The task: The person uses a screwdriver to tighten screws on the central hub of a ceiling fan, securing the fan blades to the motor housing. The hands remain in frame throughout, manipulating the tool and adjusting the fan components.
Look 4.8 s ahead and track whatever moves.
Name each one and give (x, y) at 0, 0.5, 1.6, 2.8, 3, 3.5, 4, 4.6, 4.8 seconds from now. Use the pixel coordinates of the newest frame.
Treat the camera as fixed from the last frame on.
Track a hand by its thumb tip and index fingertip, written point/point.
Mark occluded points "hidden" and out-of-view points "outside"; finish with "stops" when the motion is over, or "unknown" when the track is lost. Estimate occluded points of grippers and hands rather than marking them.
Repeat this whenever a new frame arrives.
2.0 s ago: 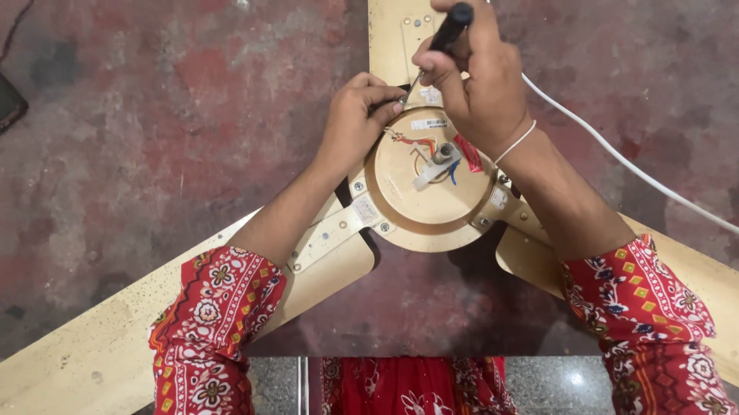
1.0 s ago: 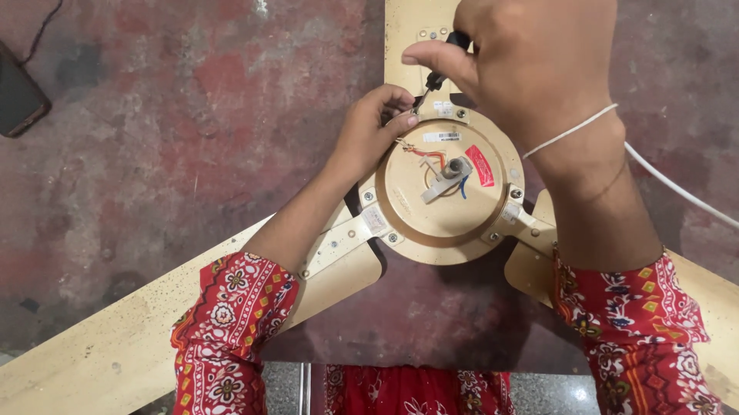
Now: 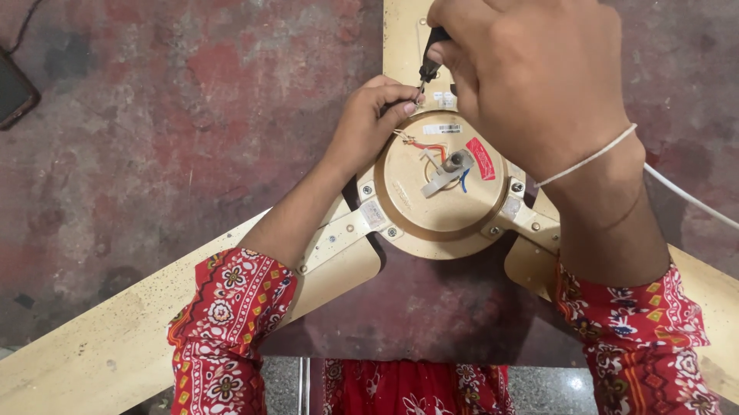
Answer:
left hand: (413, 106)/(420, 98) (414, 109)/(416, 100) (414, 110)/(411, 102) (409, 102)/(418, 96) (408, 101)/(418, 93) (418, 113)/(425, 79) (413, 112)/(419, 76) (405, 110)/(417, 61) (403, 110)/(418, 59)
right hand: (450, 49)/(456, 30) (455, 57)/(437, 54) (460, 54)/(438, 43) (463, 61)/(429, 49) (476, 52)/(452, 43) (431, 25)/(479, 39) (444, 64)/(416, 38) (452, 67)/(439, 45) (462, 53)/(461, 42)

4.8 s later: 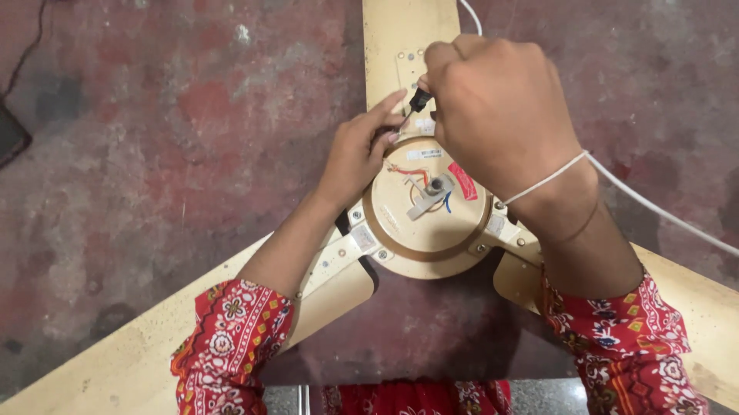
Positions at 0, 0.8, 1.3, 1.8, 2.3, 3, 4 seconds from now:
black-handled screwdriver: (421, 98) (402, 100) (416, 112) (418, 110) (427, 107) (417, 116) (418, 90)
left hand: (391, 138)/(402, 91) (392, 138)/(396, 87) (394, 136)/(395, 85) (405, 138)/(397, 85) (399, 139)/(405, 86) (408, 143)/(400, 89) (387, 135)/(395, 75)
right hand: (441, 91)/(439, 81) (429, 129)/(406, 124) (407, 91)/(451, 90) (396, 90)/(449, 89) (422, 95)/(431, 75) (421, 102)/(429, 74) (475, 93)/(440, 76)

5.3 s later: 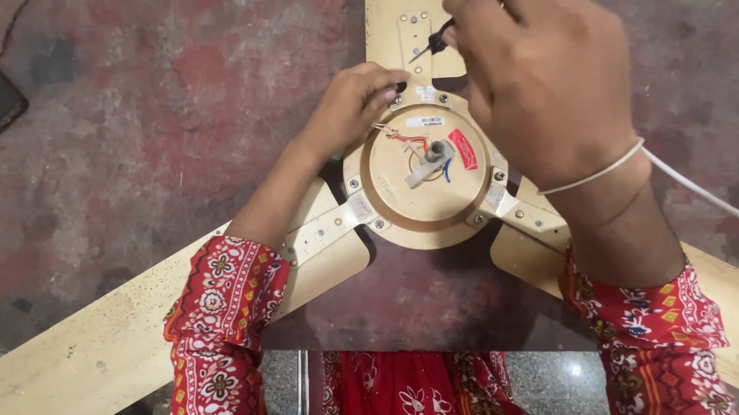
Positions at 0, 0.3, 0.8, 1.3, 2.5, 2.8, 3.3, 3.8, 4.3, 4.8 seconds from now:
black-handled screwdriver: (440, 39) (439, 26) (425, 42) (421, 44) (416, 58) (413, 58) (399, 65) (399, 61) (420, 62) (406, 37)
right hand: (480, 48)/(469, 26) (503, 37)/(487, 16) (474, 52)/(442, 26) (463, 62)/(435, 30) (462, 60)/(426, 43) (456, 63)/(418, 40) (395, 50)/(421, 38) (408, 43)/(400, 25) (416, 36)/(456, 39) (441, 36)/(423, 5)

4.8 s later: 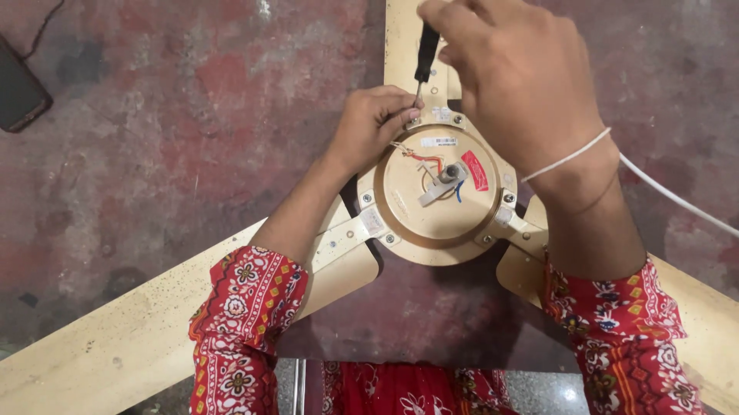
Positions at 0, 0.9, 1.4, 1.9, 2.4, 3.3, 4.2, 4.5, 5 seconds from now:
black-handled screwdriver: (426, 55) (433, 69) (419, 72) (431, 73) (431, 81) (420, 78) (417, 72) (434, 65) (429, 70)
right hand: (460, 57)/(444, 27) (444, 42)/(470, 50) (414, 41)/(448, 44) (456, 47)/(446, 52) (426, 42)/(464, 60) (448, 70)/(434, 64) (442, 58)/(422, 44) (449, 35)/(461, 29) (425, 37)/(452, 32)

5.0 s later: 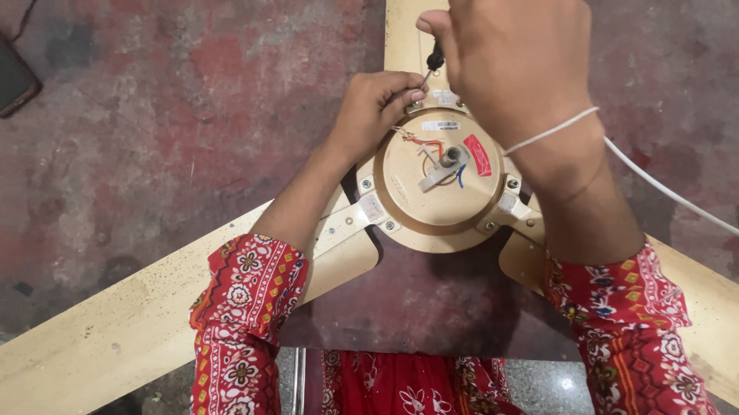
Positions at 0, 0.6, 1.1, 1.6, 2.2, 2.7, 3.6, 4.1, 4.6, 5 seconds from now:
black-handled screwdriver: (436, 56) (434, 54) (428, 72) (436, 69) (442, 60) (428, 60) (428, 63) (428, 61) (428, 64) (425, 71)
right hand: (434, 21)/(461, 16) (459, 26)/(454, 26) (418, 28)/(471, 50) (463, 43)/(437, 40) (438, 22)/(463, 33) (462, 47)/(433, 30) (416, 28)/(454, 32) (461, 47)/(439, 42) (440, 41)/(448, 37) (438, 19)/(453, 35)

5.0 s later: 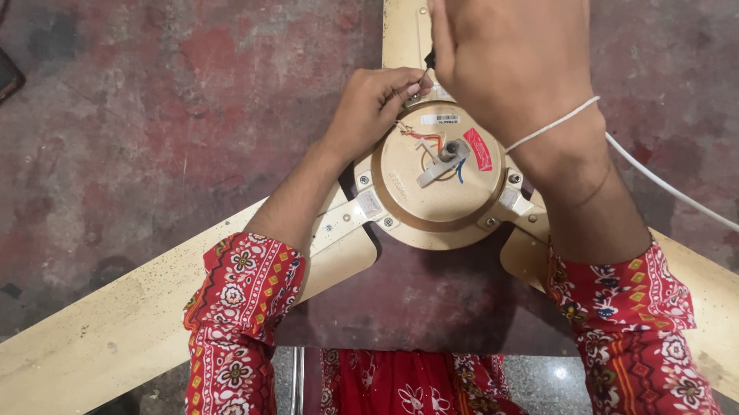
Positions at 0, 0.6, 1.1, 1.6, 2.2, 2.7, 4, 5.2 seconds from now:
black-handled screwdriver: (431, 59) (437, 44) (435, 51) (436, 48) (435, 54) (428, 59) (426, 55) (425, 49)
right hand: (446, 3)/(460, 21) (479, 34)/(450, 17) (462, 27)/(459, 27) (442, 11)/(454, 4) (442, 8)/(470, 9) (417, 16)/(467, 8) (422, 17)/(458, 33) (462, 46)/(422, 18)

